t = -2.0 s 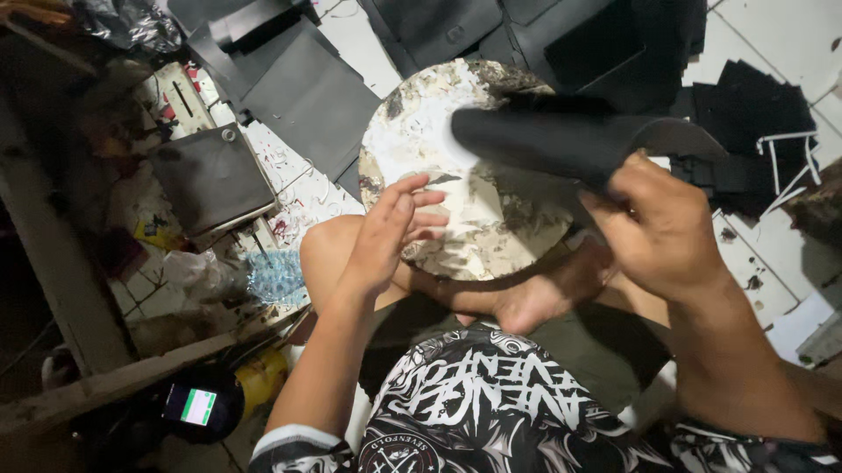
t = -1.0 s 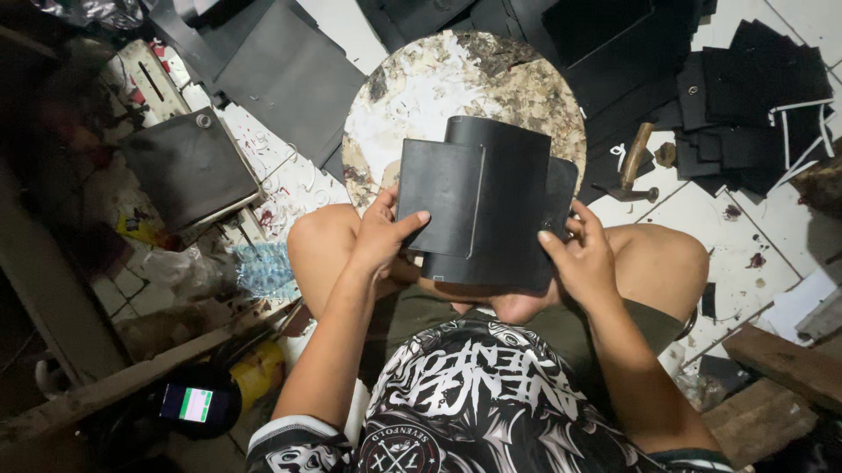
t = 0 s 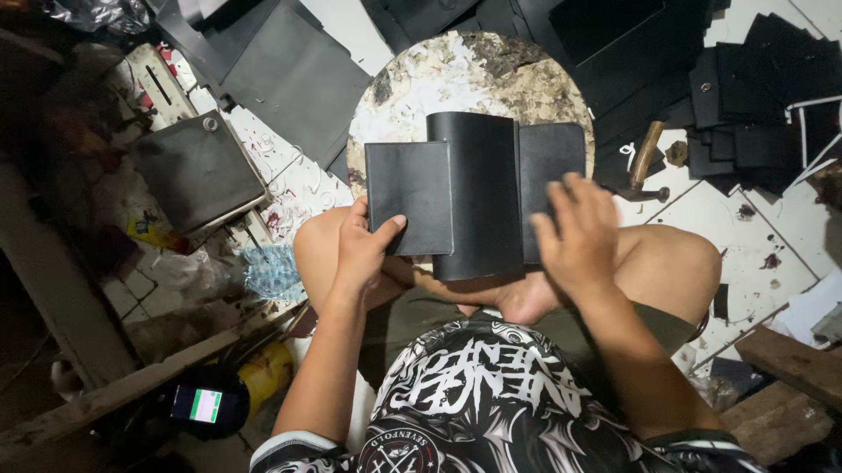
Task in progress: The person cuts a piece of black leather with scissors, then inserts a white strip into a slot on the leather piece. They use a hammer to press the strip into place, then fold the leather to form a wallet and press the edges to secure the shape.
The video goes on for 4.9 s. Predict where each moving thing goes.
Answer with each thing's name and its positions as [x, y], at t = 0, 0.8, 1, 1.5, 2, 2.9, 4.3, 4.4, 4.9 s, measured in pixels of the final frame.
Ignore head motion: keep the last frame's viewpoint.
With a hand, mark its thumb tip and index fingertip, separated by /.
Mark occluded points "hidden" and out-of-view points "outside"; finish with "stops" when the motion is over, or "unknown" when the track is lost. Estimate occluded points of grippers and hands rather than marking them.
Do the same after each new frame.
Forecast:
black leather wallet: [475, 194] [484, 197] [485, 196] [482, 197] [483, 198] [482, 200] [481, 199] [485, 198] [494, 203]
left hand: [404, 224]/[387, 204] [475, 236]/[474, 168] [477, 235]/[473, 168] [474, 239]/[474, 170] [475, 238]/[477, 170] [476, 241]/[470, 162] [394, 216]/[383, 204] [389, 211]/[397, 205] [454, 234]/[447, 183]
right hand: [537, 225]/[553, 194] [472, 255]/[495, 201] [472, 255]/[495, 201] [471, 256]/[493, 201] [476, 255]/[495, 204] [498, 224]/[492, 207] [450, 248]/[447, 171] [450, 249]/[447, 171] [467, 216]/[468, 191]

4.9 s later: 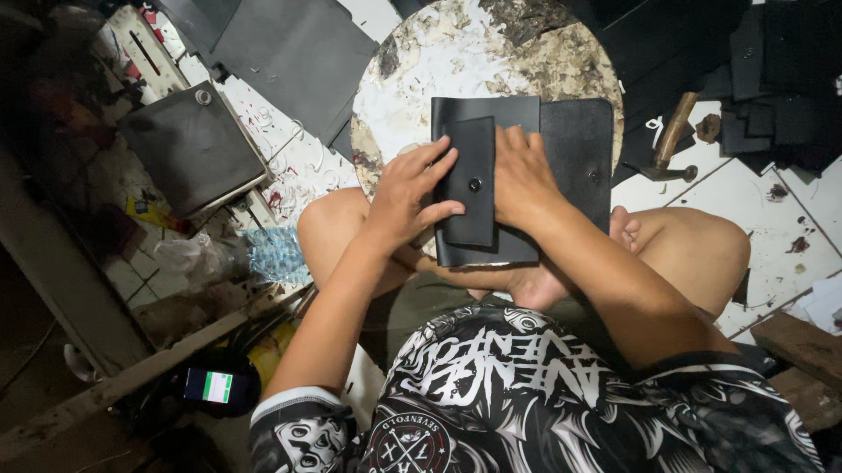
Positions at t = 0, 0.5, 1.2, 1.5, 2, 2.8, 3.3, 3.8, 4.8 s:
left hand: [466, 215]/[459, 160] [475, 218]/[468, 166] [464, 211]/[461, 160] [461, 216]/[460, 161] [463, 241]/[453, 150] [463, 225]/[456, 152] stops
right hand: [480, 195]/[481, 167] [498, 202]/[490, 166] [489, 186]/[492, 165] [489, 189]/[492, 167] [494, 188]/[495, 164] [497, 186]/[495, 162] [499, 185]/[496, 161] [498, 186]/[498, 161] [596, 206]/[606, 188]

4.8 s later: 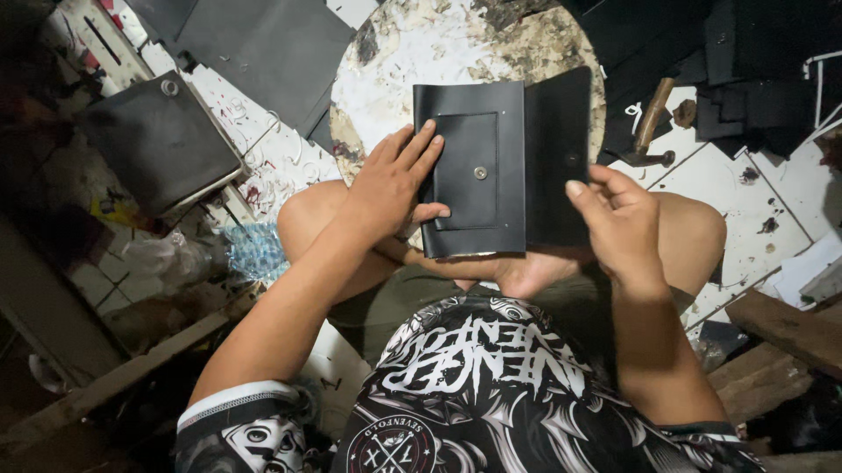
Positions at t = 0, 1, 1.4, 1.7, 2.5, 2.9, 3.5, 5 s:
black leather wallet: [495, 167] [471, 170] stops
right hand: [577, 197]/[587, 178] [470, 206]/[477, 189] [468, 201]/[472, 191] [481, 202]/[480, 183] [483, 205]/[478, 186] [473, 210]/[471, 193] [479, 225]/[498, 131] [486, 203]/[492, 144]

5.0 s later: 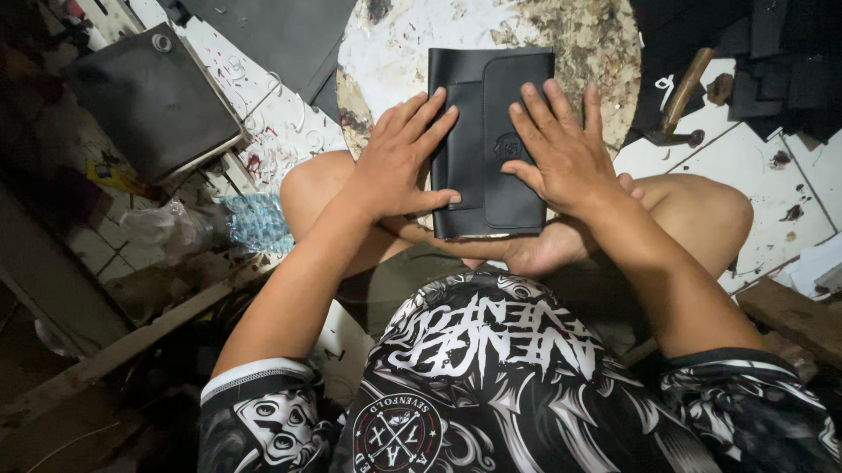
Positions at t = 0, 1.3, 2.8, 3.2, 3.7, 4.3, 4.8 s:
black leather wallet: [489, 142] [490, 142] [506, 112] [503, 114] [502, 108] [495, 91] [474, 73]
left hand: [462, 207]/[457, 118] [460, 213]/[455, 119] [425, 92]/[419, 95] [425, 119]/[424, 87] [419, 98]/[427, 91] [405, 86]/[412, 75] [385, 78]/[391, 66]
right hand: [505, 176]/[516, 111] [494, 211]/[523, 105] [587, 102]/[598, 71] [576, 92]/[577, 84] [579, 88]/[576, 82] [572, 60]/[570, 60] [551, 43]/[557, 40]

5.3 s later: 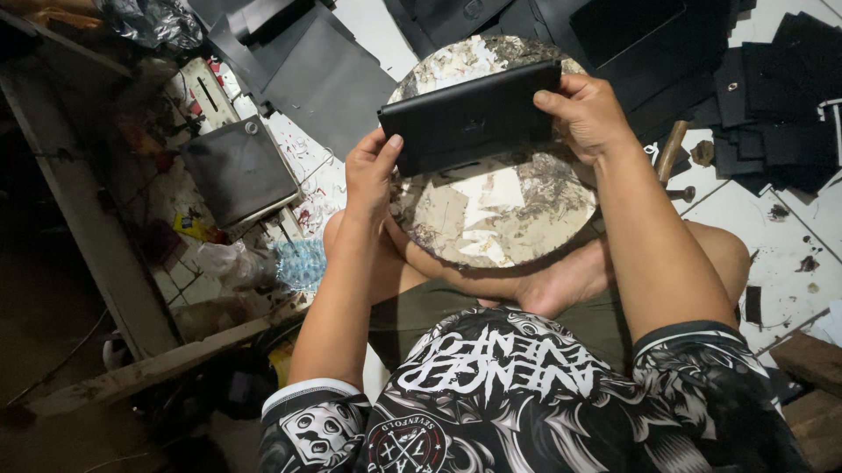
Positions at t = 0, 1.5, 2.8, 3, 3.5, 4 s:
black leather wallet: [472, 118] [478, 144] [477, 140] [479, 140] [482, 146] [482, 148]
left hand: [400, 146]/[402, 134] [418, 152]/[386, 121] [387, 146]/[395, 127] [390, 145]/[405, 132] [396, 145]/[415, 150] [396, 144]/[415, 149]
right hand: [536, 108]/[536, 96] [536, 116]/[541, 122] [576, 102]/[546, 123] [577, 104]/[552, 120] [570, 112]/[553, 120] [573, 112]/[553, 120]

